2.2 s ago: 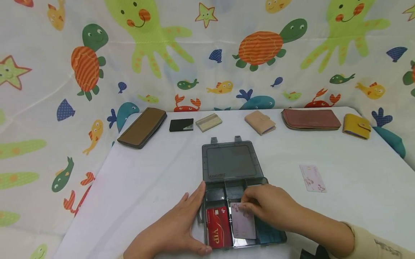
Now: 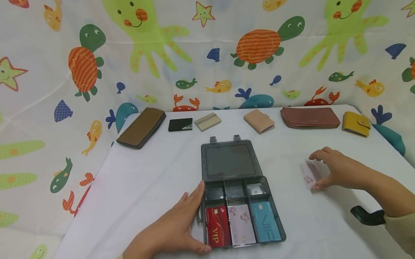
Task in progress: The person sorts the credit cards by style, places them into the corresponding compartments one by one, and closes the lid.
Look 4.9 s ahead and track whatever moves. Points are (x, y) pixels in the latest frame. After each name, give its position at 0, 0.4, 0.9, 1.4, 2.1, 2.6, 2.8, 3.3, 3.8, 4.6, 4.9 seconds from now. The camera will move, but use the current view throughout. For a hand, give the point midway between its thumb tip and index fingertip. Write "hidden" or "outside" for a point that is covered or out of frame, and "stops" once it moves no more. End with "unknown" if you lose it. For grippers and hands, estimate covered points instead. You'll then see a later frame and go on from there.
pink floral card: (311, 176) (311, 175) (312, 173) (292, 175) (247, 203) (241, 215) (241, 219) (241, 223) stops
right hand: (307, 175) (307, 176) (305, 163) (290, 168) (243, 196) (235, 210) (233, 212) (231, 211) (232, 214) (238, 204) (253, 168)

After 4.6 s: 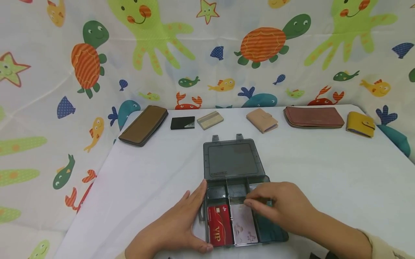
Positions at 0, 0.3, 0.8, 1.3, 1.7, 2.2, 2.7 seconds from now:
gray plastic organizer box lid: (233, 159) (233, 159) (233, 159) (232, 158) (232, 158) (233, 150) (240, 159)
right hand: (242, 203) (256, 168) (257, 164) (257, 165) (256, 164) (260, 161) (269, 167)

